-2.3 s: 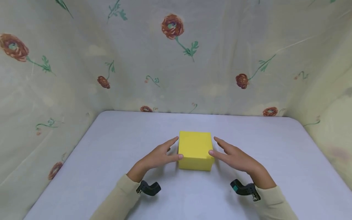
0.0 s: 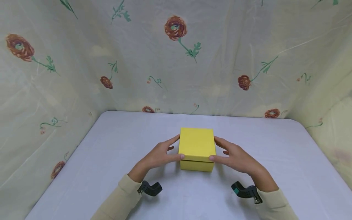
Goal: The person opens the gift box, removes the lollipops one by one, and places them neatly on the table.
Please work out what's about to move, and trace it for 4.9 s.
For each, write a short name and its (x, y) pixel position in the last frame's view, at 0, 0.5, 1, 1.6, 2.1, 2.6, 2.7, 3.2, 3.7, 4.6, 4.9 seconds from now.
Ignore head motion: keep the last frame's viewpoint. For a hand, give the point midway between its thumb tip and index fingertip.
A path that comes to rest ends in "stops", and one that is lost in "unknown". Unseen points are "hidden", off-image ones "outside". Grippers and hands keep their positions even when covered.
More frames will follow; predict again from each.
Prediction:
yellow box lid: (197, 143) (195, 139) (183, 131) (157, 127) (147, 122) (144, 124) (144, 125) (142, 129) (142, 132) (144, 136) (143, 137)
left hand: (187, 142) (185, 138) (173, 131) (150, 127) (141, 124) (137, 124) (137, 124) (135, 127) (134, 128) (135, 134) (134, 134)
right hand: (211, 143) (211, 138) (200, 130) (175, 124) (166, 123) (162, 122) (162, 121) (158, 125) (158, 129) (156, 135) (156, 134)

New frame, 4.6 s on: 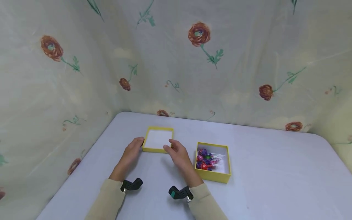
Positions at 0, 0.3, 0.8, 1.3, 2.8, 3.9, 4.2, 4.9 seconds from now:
left hand: (149, 137) (148, 136) (148, 136) (154, 129) (201, 155) (201, 162) stops
right hand: (171, 139) (171, 139) (174, 131) (189, 129) (209, 143) (206, 151) (206, 152) (205, 154)

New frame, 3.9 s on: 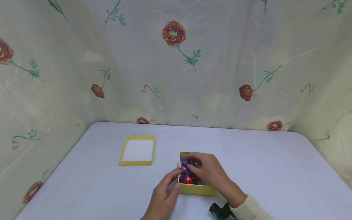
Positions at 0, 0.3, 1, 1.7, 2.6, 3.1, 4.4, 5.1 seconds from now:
purple wrapped lollipop: hidden hidden (189, 165) (190, 165) (196, 155) (211, 150) (224, 156) (223, 160)
right hand: (190, 158) (190, 159) (189, 162) (190, 161) (197, 152) (210, 147) (222, 153) (221, 157)

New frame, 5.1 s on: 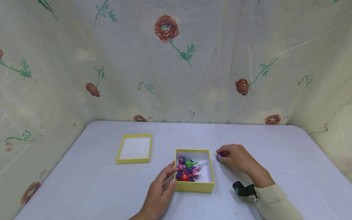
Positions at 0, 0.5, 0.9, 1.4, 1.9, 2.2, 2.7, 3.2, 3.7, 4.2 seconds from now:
right hand: (219, 153) (219, 153) (219, 153) (220, 152) (220, 152) (220, 150) (217, 148) (208, 148) (197, 153) (192, 159)

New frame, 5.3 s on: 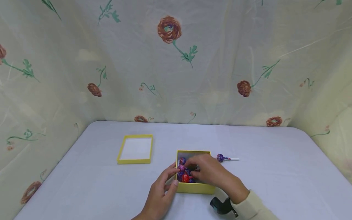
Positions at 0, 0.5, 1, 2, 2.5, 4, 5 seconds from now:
purple wrapped lollipop: (188, 172) (188, 172) (188, 172) (190, 170) (190, 169) (198, 156) (221, 153)
right hand: (191, 166) (190, 167) (191, 168) (192, 167) (190, 166) (198, 154) (220, 151)

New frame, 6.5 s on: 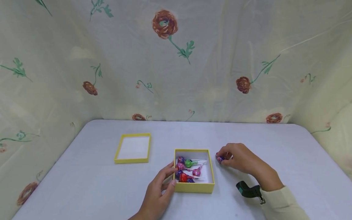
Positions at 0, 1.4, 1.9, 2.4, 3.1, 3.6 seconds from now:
right hand: (220, 157) (222, 157) (218, 156) (206, 155) (187, 168) (186, 173)

